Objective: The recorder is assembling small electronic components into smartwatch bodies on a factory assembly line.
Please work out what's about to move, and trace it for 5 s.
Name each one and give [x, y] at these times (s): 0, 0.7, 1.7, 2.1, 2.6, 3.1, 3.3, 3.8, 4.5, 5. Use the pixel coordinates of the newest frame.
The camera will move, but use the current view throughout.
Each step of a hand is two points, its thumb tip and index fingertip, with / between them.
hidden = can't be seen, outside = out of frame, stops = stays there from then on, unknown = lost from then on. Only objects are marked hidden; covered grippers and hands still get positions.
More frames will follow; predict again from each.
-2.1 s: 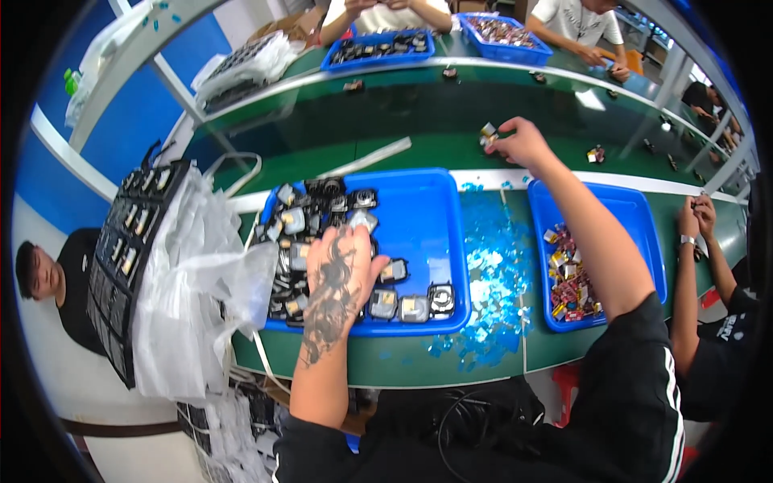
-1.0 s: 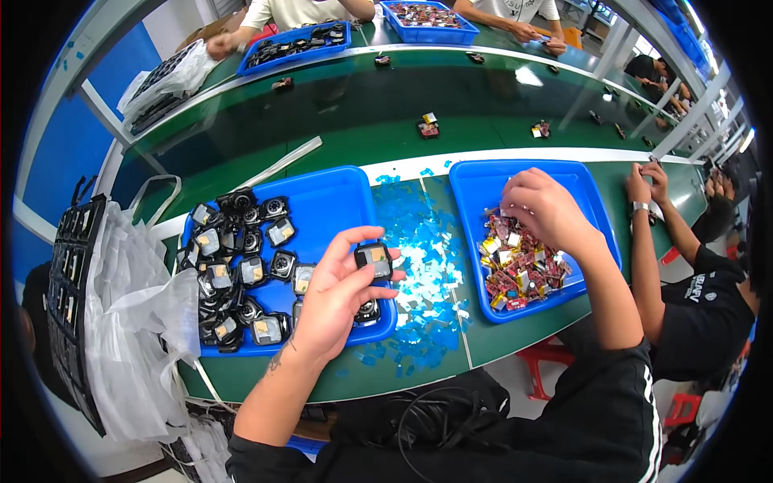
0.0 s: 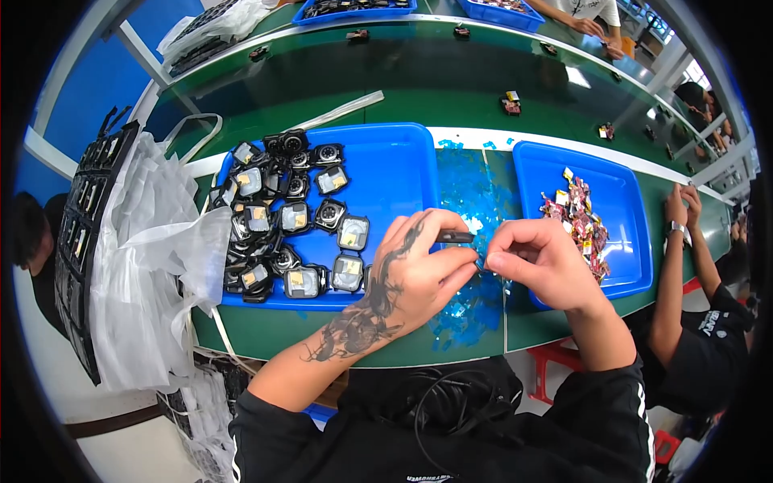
black smartwatch body: [454, 237] [455, 241] [464, 231] [475, 227] [476, 234] [465, 222] [469, 222] [463, 255] [475, 246] [479, 240]
left hand: [464, 268]/[468, 254] [475, 277]/[471, 265] [455, 242]/[451, 189] [466, 252]/[473, 204] [468, 263]/[480, 212] [456, 244]/[451, 182] [458, 250]/[485, 223] [468, 277]/[482, 261] [472, 276]/[492, 229] [470, 262]/[477, 204]
right hand: [490, 261]/[491, 265] [488, 264]/[493, 260] [484, 261]/[480, 248] [478, 247]/[481, 234] [480, 250]/[490, 244] [494, 273]/[506, 244] [495, 266]/[497, 251] [499, 277]/[504, 262] [492, 259]/[511, 249] [482, 255]/[495, 218]

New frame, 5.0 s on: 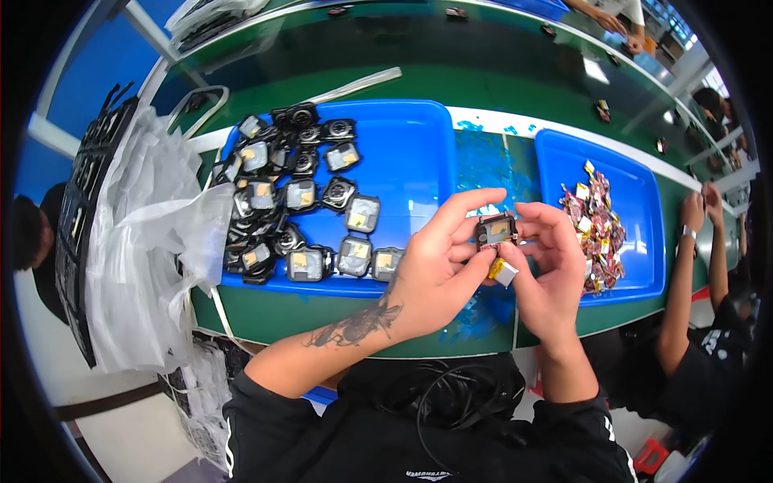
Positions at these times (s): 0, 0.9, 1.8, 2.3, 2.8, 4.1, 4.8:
black smartwatch body: [496, 229] [610, 107] stops
red circuit board with battery: [499, 248] [608, 104] stops
black smartwatch body: [361, 214] [361, 214] [412, 157] [385, 155] [365, 151] [445, 182] [523, 228]
left hand: [490, 254]/[502, 193] [378, 215]/[379, 195] [404, 153]/[406, 140] [388, 145]/[385, 133] [365, 141]/[361, 134] [450, 215]/[464, 197] [537, 281]/[537, 264]
right hand: [503, 247]/[519, 209] [578, 98]/[579, 90] unknown

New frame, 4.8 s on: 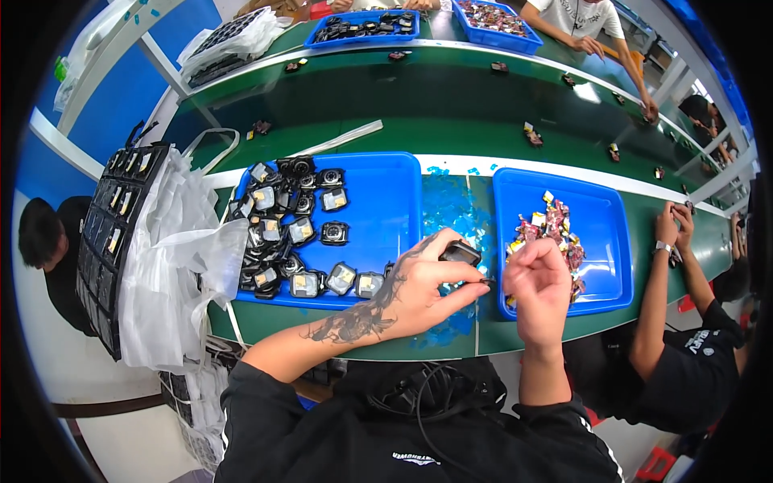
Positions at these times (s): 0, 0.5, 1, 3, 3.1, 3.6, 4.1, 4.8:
black smartwatch body: [460, 254] [450, 262] [451, 273] [465, 260] [471, 268] [453, 238] [448, 254] [450, 266]
red circuit board with battery: [489, 283] [474, 286] [472, 295] [462, 290] [462, 298] [459, 266] [455, 279] [456, 281]
left hand: [480, 294]/[479, 281] [460, 292]/[463, 280] [453, 301]/[460, 286] [450, 283]/[464, 241] [453, 290]/[470, 249] [441, 268]/[460, 248] [442, 274]/[458, 256] [441, 283]/[448, 267]
right hand: [506, 271]/[524, 258] [481, 286]/[478, 281] [475, 284]/[475, 288] [464, 269]/[483, 273] [460, 275]/[495, 287] [469, 281]/[474, 261] [468, 283]/[467, 268] [457, 279]/[463, 270]

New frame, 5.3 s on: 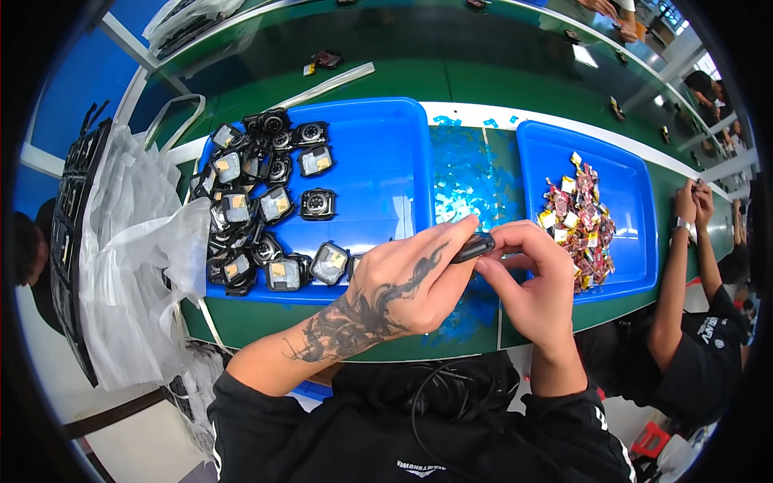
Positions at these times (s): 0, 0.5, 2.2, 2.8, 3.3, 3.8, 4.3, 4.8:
black smartwatch body: [473, 246] [484, 246] [458, 231] [521, 72] stops
red circuit board with battery: [493, 265] [506, 261] [474, 237] [517, 69] stops
black smartwatch body: [318, 204] [318, 204] [318, 204] [368, 194] [418, 191] [417, 200] [438, 214] [441, 220]
red circuit board with battery: hidden hidden hidden hidden [574, 192] [586, 193] [483, 239] [483, 257]
left hand: [456, 266]/[465, 248] [473, 278]/[479, 261] [475, 250]/[469, 180] [375, 204]/[362, 184] [404, 181]/[436, 170] [440, 228]/[443, 170] [475, 262]/[472, 241] [475, 271]/[472, 259]
right hand: [478, 262]/[489, 247] [515, 260]/[512, 252] [493, 240]/[502, 198] [518, 77]/[528, 64] [568, 200]/[569, 187] [596, 189]/[590, 169] [502, 234]/[490, 224] [496, 261]/[499, 248]

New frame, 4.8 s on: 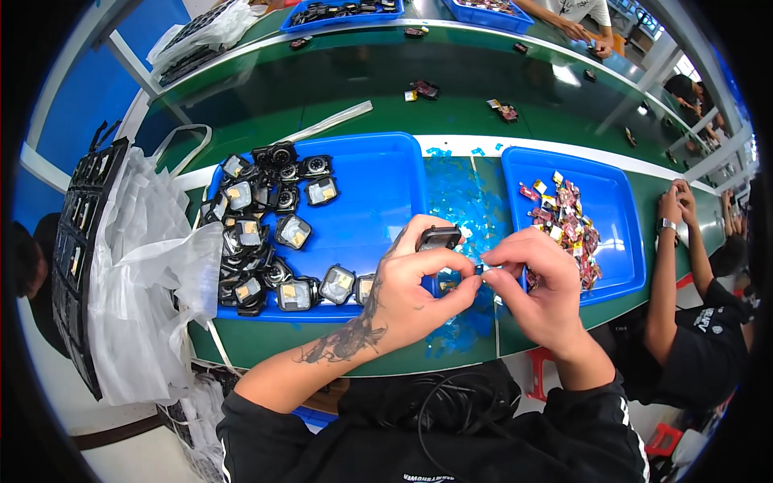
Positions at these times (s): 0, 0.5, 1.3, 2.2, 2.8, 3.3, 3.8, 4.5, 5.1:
black smartwatch body: [440, 239] [455, 244] [445, 239] [453, 232] [469, 233] [473, 238] [465, 226] [468, 265] [468, 269]
red circuit board with battery: [478, 270] [491, 286] [477, 267] [464, 266] [466, 273] [470, 280] [477, 260] [488, 281] [487, 281]
left hand: [472, 283]/[469, 272] [477, 294]/[480, 285] [468, 285]/[468, 276] [448, 241]/[453, 204] [463, 261]/[470, 222] [464, 265]/[473, 226] [456, 242]/[463, 198] [468, 296]/[467, 287] [469, 298]/[468, 286]
right hand: [490, 273]/[492, 261] [490, 257]/[492, 251] [500, 237]/[504, 229] [479, 267]/[475, 246] [477, 250]/[475, 241] [478, 252]/[485, 248] [478, 280]/[491, 260] [509, 267]/[507, 273] [489, 285]/[501, 260]

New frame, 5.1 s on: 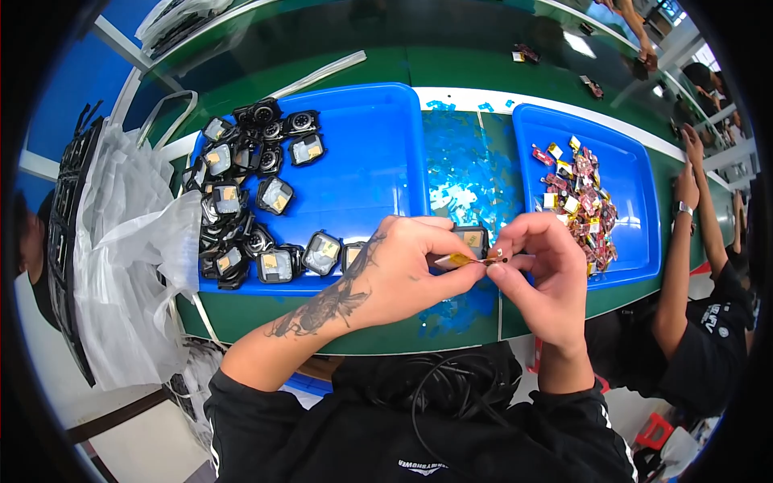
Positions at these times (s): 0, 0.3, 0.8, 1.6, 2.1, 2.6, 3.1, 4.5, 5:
black smartwatch body: [470, 242] [481, 228] [468, 221] [514, 53] stops
red circuit board with battery: [492, 257] [492, 246] [470, 234] [511, 49] stops
black smartwatch body: hidden hidden hidden hidden [280, 189] [339, 169] [454, 201] [451, 184] [466, 187]
red circuit board with battery: hidden hidden hidden hidden [539, 161] [563, 155] [485, 245] [466, 215] [468, 220]
left hand: [471, 274]/[470, 259] [474, 264]/[496, 219] [465, 249]/[472, 191] [295, 203]/[283, 175] [281, 204]/[281, 189] [334, 157]/[341, 131] [477, 251]/[476, 247] [451, 211]/[442, 138] [462, 221]/[469, 166]
right hand: [495, 260]/[509, 232] [495, 247]/[518, 217] [473, 246]/[494, 198] [495, 59]/[501, 54] [547, 172]/[555, 161] [576, 166]/[580, 168] [490, 246]/[493, 223] [485, 219]/[474, 197] [476, 211]/[476, 201]

